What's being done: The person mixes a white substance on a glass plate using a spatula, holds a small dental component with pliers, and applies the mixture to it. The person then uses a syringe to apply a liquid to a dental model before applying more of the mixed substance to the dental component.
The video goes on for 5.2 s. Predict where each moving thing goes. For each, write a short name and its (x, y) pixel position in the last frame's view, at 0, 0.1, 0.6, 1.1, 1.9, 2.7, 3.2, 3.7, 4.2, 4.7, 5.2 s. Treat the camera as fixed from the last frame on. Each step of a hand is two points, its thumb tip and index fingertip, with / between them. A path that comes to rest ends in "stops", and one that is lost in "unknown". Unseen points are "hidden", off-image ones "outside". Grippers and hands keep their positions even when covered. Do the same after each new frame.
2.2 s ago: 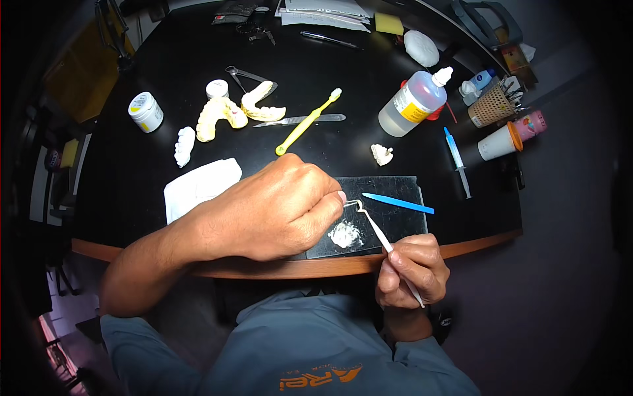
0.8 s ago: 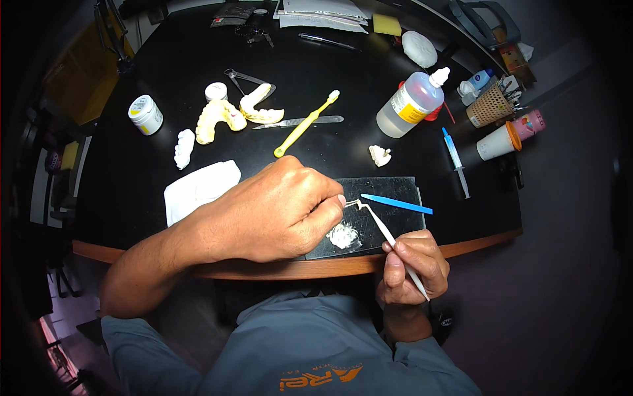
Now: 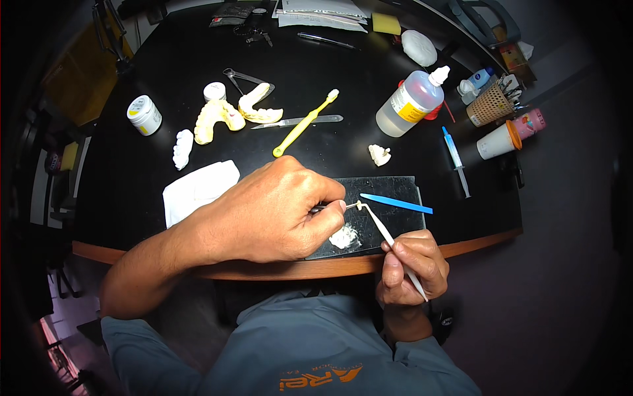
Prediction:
metal tweezers: (318, 208) (318, 208) (318, 208) (319, 208) (321, 210) (347, 200) stops
left hand: (331, 209)/(303, 218) (332, 209)/(303, 218) (333, 204)/(306, 217) (333, 204)/(304, 219) (332, 210)/(308, 217) (338, 193)/(306, 212) (339, 196)/(305, 217) stops
right hand: (387, 251)/(393, 246) (389, 251)/(395, 245) (388, 258)/(393, 248) (385, 251)/(390, 245) (393, 252)/(398, 241) (391, 255)/(396, 247) (382, 264)/(391, 256) (378, 262)/(386, 257) (379, 259)/(385, 255) (378, 257)/(387, 253) (380, 251)/(386, 248)

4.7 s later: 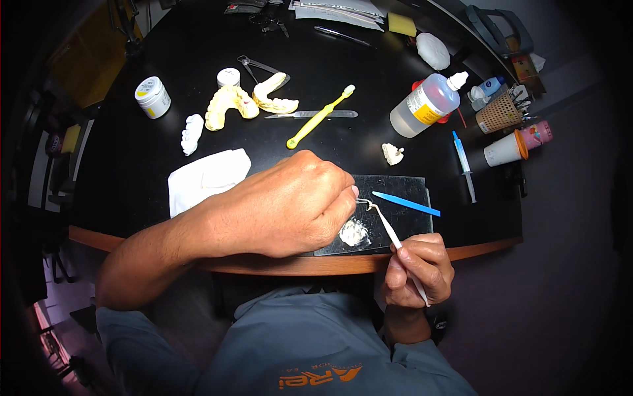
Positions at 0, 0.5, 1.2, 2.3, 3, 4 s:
metal tweezers: (360, 201) (360, 201) hidden (336, 206) stops
left hand: (351, 193)/(318, 212) (351, 194)/(317, 212) (351, 196)/(325, 209) (352, 206)/(340, 209) (351, 209)/(340, 210) (352, 213)/(341, 213)
right hand: (387, 257)/(397, 252) (389, 251)/(396, 248) (402, 251)/(408, 242) (398, 251)/(406, 243) (403, 252)/(409, 240) (404, 251)/(411, 241)

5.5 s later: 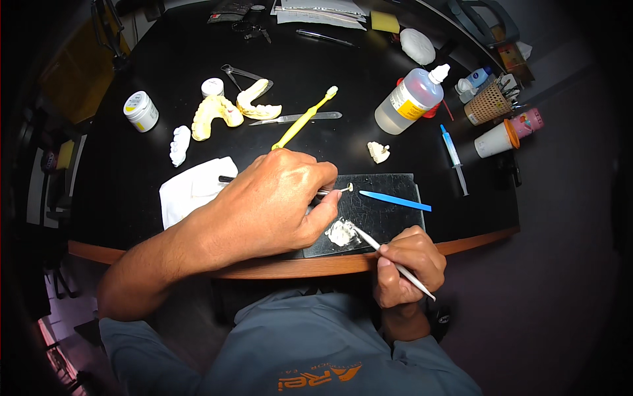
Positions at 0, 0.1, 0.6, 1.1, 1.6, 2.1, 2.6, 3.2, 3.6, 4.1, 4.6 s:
white dental spatula: (390, 256) (397, 247) (388, 237) (387, 238) (394, 248) (384, 256) (388, 259) (388, 236) stops
right hand: (382, 255)/(381, 250) (389, 250)/(392, 242) (380, 239)/(386, 229) (380, 240)/(385, 231) (388, 248)/(390, 238) (375, 253)/(373, 243) (380, 254)/(378, 246) (378, 235)/(383, 226) stops

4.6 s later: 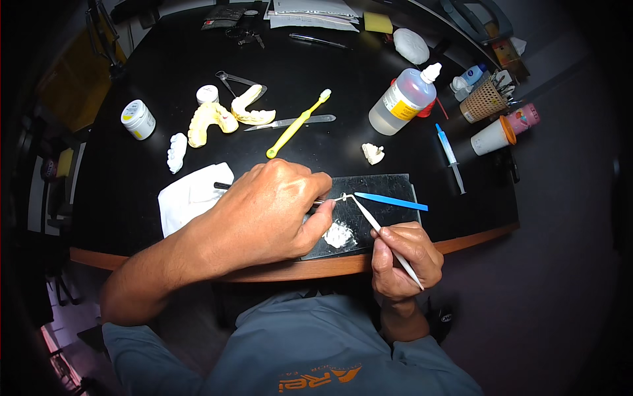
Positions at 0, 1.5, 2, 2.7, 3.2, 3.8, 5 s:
white dental spatula: (386, 238) (403, 241) (473, 145) (454, 110) (432, 108) (446, 107) (406, 118)
metal tweezers: (318, 202) (307, 221) (338, 148) (324, 178) (331, 186) (326, 181) (265, 123)
small dental crown: (344, 197) (354, 163) (351, 145) (375, 166) (356, 184) (342, 174) (269, 89)
plastic dropper bottle with yellow label: (403, 102) (403, 102) (403, 102) (403, 102) (402, 101) (396, 100) (379, 139)
small white bottle cap: (435, 68) (435, 68) (435, 68) (435, 68) (427, 67) (421, 66) (342, 119)
left hand: (323, 205)/(308, 202) (345, 182)/(342, 211) (328, 156)/(321, 175) (347, 187)/(347, 179) (338, 199)/(345, 188) (328, 193)/(330, 191) (324, 145)/(330, 112)
right hand: (377, 238)/(381, 229) (403, 247)/(403, 234) (454, 132)/(454, 122) (412, 115)/(436, 95) (389, 108)/(415, 92) (408, 102)/(429, 92) (370, 160)/(385, 116)

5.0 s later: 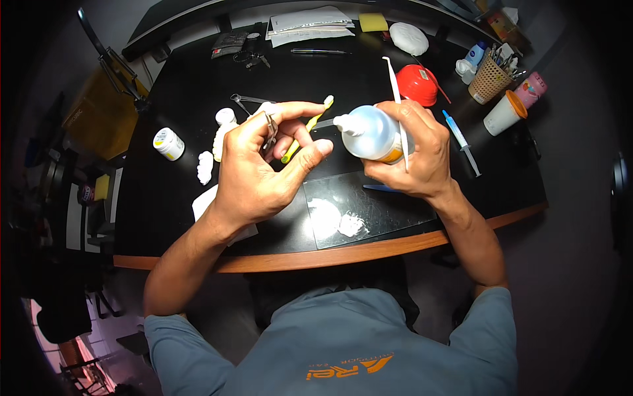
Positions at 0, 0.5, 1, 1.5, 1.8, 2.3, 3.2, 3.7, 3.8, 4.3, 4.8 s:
white dental spatula: (399, 111) (388, 123) (383, 131) (388, 130) (389, 133) (390, 132) (387, 176) (415, 163) (417, 163) (384, 178) (400, 173)
metal tweezers: (270, 136) (281, 143) (265, 129) (275, 142) (280, 141) (287, 141) (277, 124) (278, 121) (277, 122) (279, 125) (283, 124)
small dental crown: (268, 108) (283, 126) (268, 107) (282, 121) (291, 123) (301, 124) (288, 104) (288, 100) (288, 101) (289, 105) (294, 105)
plastic dropper bottle with yellow label: (377, 135) (367, 148) (359, 158) (364, 154) (366, 157) (365, 156) (401, 191) (409, 186) (408, 185) (399, 196) (404, 195)
small white bottle cap: (339, 122) (322, 142) (317, 155) (326, 147) (325, 148) (312, 143) hidden hidden hidden hidden hidden
left hand: (322, 147)/(323, 118) (330, 156)/(334, 133) (319, 131)/(309, 138) (324, 152)/(318, 126) (328, 153)/(320, 149) (328, 147)/(317, 150) (317, 126)/(306, 140) (317, 126)/(306, 138) (317, 127)/(305, 139) (319, 131)/(307, 142) (323, 132)/(309, 142)
right hand: (374, 156)/(377, 113) (365, 171)/(364, 122) (359, 180)/(358, 130) (365, 180)/(364, 130) (368, 183)/(364, 132) (368, 180)/(365, 131) (389, 195)/(379, 184) (408, 187)/(387, 168) (411, 188)/(389, 166) (388, 199)/(377, 186) (397, 197)/(384, 180)

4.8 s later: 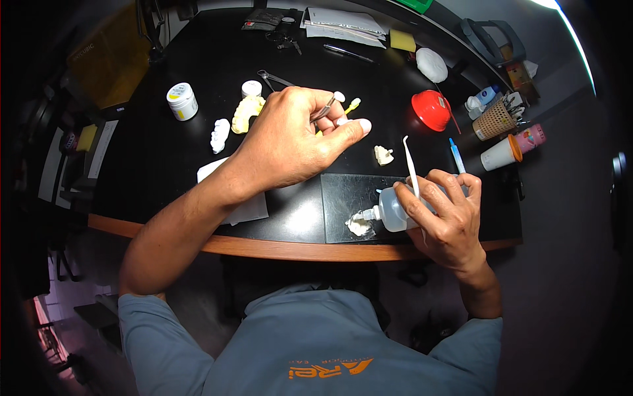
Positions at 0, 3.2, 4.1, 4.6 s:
white dental spatula: (415, 184) (461, 138) (382, 255) (386, 252)
metal tweezers: (322, 111) (327, 144) (308, 217) (307, 219)
small dental crown: (339, 96) (344, 135) (320, 213) (318, 217)
plastic dropper bottle with yellow label: (415, 204) (438, 129) stops
left hand: (361, 129)/(342, 135) (319, 156)/(322, 157) (307, 222)/(311, 210) (301, 221)/(308, 211)
right hand: (407, 205)/(401, 187) (432, 128)/(449, 116) (388, 256)/(382, 248) (388, 258)/(383, 248)

